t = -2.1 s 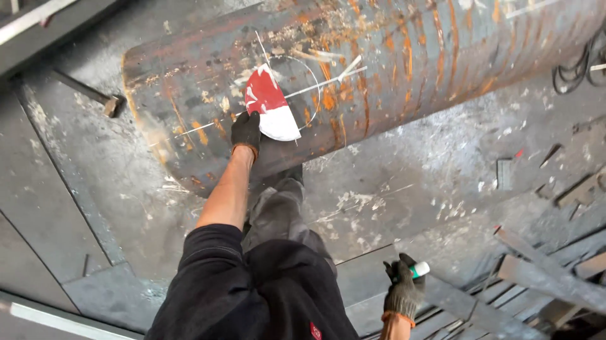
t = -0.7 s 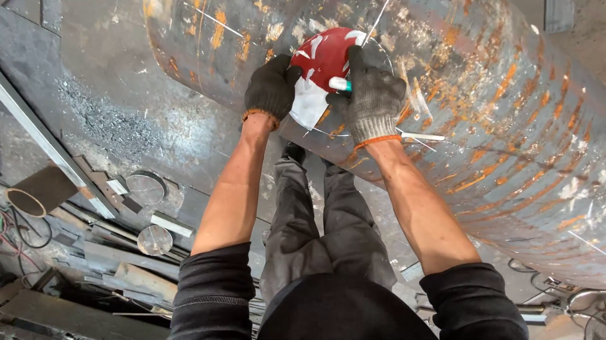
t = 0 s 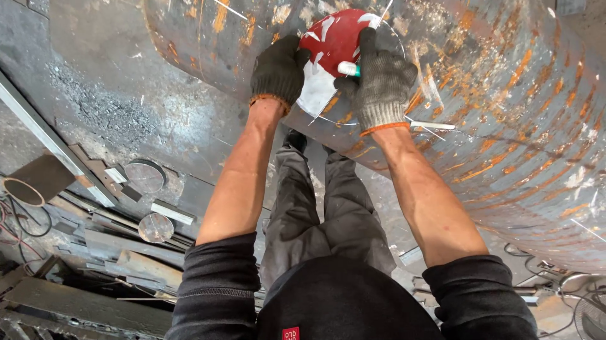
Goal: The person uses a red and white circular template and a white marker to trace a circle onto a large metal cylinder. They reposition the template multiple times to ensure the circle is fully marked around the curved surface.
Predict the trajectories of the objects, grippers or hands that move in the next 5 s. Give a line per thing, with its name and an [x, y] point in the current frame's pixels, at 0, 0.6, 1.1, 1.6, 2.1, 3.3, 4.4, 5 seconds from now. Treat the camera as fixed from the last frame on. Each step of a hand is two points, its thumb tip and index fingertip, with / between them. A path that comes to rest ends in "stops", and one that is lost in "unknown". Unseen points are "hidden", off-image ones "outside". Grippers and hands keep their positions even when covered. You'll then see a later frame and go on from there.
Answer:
left hand: [305, 48]/[301, 42] [305, 49]/[300, 44] [307, 55]/[299, 50] [306, 70]/[291, 43] [314, 95]/[285, 52] stops

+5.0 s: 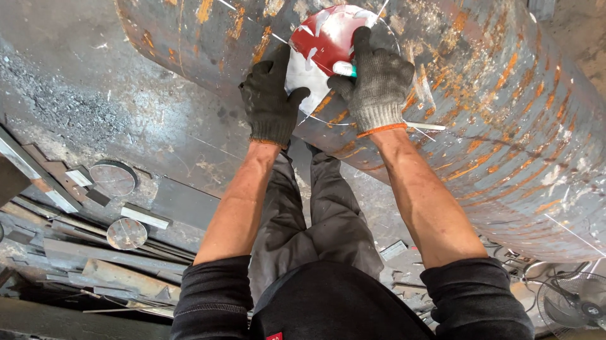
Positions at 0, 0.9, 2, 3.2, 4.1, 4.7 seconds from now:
red and white semicircular template: [320, 53] [321, 54] [320, 49] [307, 67] [312, 57] [317, 51]
white marker with teal barrel: [346, 69] [346, 71] [346, 68] [351, 69] [353, 63] [356, 60]
left hand: [305, 93]/[283, 46] [305, 94]/[285, 47] [299, 93]/[312, 50] [319, 94]/[306, 75] [345, 85]/[323, 66] [351, 82]/[334, 52]
right hand: [333, 86]/[364, 33] [332, 85]/[359, 37] [330, 85]/[360, 30] [331, 65]/[350, 38] [352, 68]/[352, 37] [357, 62]/[355, 32]

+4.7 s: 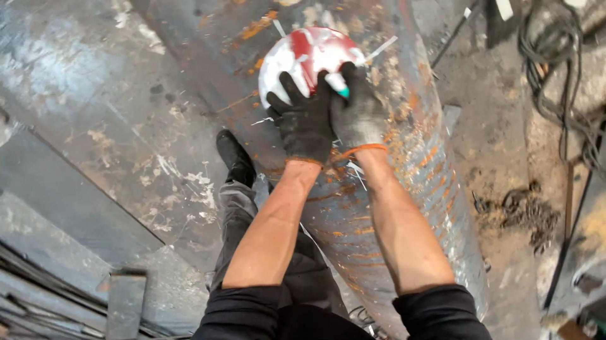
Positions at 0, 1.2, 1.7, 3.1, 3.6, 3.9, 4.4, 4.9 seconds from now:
white marker with teal barrel: [338, 86] [368, 43] [383, 48] [365, 69] stops
left hand: [325, 104]/[323, 70] [311, 110]/[306, 76] [308, 109]/[303, 75] [309, 107]/[303, 82] [309, 107]/[303, 82] [308, 106]/[303, 82] [299, 109]/[306, 74] [296, 108]/[305, 72]
right hand: [338, 88]/[347, 63] [368, 35]/[360, 31] [376, 51]/[384, 36] [356, 63]/[364, 46] stops

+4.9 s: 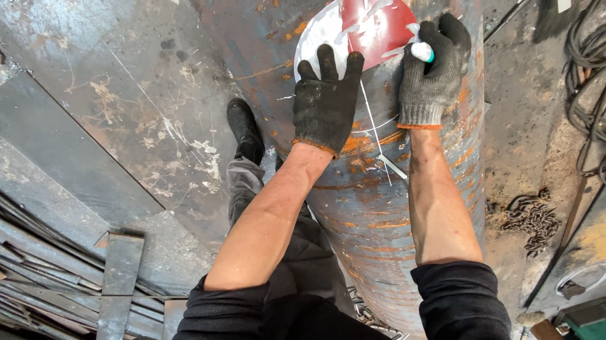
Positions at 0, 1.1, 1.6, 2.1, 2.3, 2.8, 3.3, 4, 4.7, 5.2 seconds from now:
left hand: [338, 93]/[355, 51] [349, 94]/[343, 59] [332, 78]/[340, 48] [335, 81]/[332, 37] [336, 81]/[332, 39] [336, 79]/[330, 39] [335, 79]/[330, 39] [336, 78]/[331, 38] [336, 77]/[331, 37] [348, 70]/[375, 35]

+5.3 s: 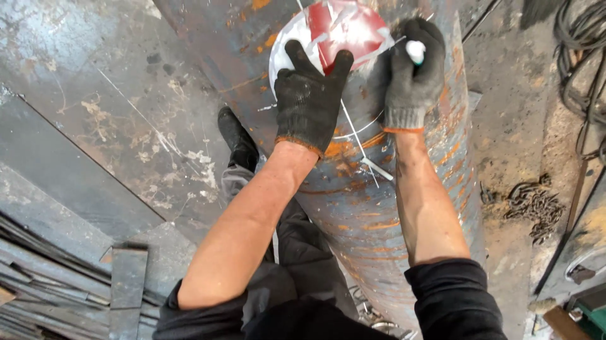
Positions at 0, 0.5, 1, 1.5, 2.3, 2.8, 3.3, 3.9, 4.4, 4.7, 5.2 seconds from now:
red and white semicircular template: [328, 40] [321, 42] [316, 51] [314, 53] [308, 53] [309, 54] [309, 54] [304, 54] [309, 52] stops
white marker with teal barrel: [416, 53] [451, 12] outside [269, 7] [280, 5] [283, 6] [284, 5] [294, 2] outside outside outside
left hand: [320, 86]/[343, 50] [323, 78]/[343, 48] [334, 81]/[341, 56] [342, 74]/[345, 57] [335, 86]/[340, 57] [334, 86]/[340, 59] [337, 73]/[341, 57] [325, 90]/[333, 57] [335, 83]/[341, 53] [333, 88]/[342, 54] [337, 78]/[342, 55]
right hand: [403, 47]/[412, 31] outside [276, 18]/outside [265, 27]/[252, 5] [274, 21]/[275, 17] [281, 20]/[279, 16] [279, 20]/[279, 16] [290, 10]/[292, 8] [304, 11]/[300, 2] [297, 5]/outside [291, 10]/outside

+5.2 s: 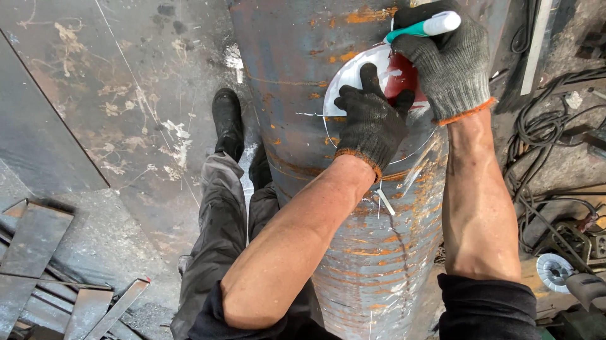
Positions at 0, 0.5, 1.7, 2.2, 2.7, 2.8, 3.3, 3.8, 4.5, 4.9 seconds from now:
red and white semicircular template: [381, 79] [380, 79] [381, 78] [382, 77] [383, 78] [383, 77] [387, 76] [391, 75] [397, 76] [396, 76]
white marker with teal barrel: [421, 28] [410, 29] [423, 30] [432, 30] [442, 32] [448, 32] [460, 36] [469, 41] [484, 54] [489, 61]
left hand: [399, 114]/[406, 93] [398, 114]/[404, 95] [392, 119]/[406, 94] [395, 117]/[407, 90] [390, 121]/[407, 92] [390, 117]/[407, 91] [384, 117]/[408, 91] stops
right hand: [403, 42]/[404, 24] [393, 42]/[394, 28] [408, 40]/[411, 28] [416, 41]/[421, 28] [425, 43]/[430, 30] [427, 40]/[428, 32] [437, 42]/[443, 29] [448, 47]/[456, 30] [459, 59]/[474, 44] [466, 60]/[475, 55]

